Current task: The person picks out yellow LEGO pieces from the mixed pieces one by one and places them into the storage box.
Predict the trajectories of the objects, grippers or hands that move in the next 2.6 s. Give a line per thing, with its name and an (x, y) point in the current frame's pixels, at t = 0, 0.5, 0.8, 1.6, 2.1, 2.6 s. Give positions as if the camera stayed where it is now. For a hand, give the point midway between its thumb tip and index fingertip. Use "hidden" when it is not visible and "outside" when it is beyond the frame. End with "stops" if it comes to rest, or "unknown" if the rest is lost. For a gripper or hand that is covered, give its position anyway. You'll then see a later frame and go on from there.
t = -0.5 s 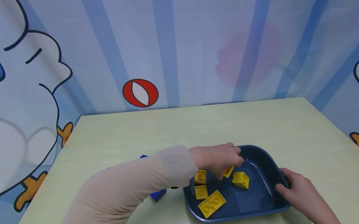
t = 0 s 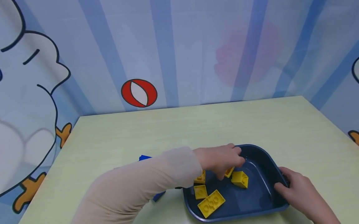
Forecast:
yellow rectangular LEGO brick: (229, 171) (223, 176) (220, 178) stops
left hand: (227, 170) (222, 175) (219, 176) (218, 179) (217, 180) (219, 178)

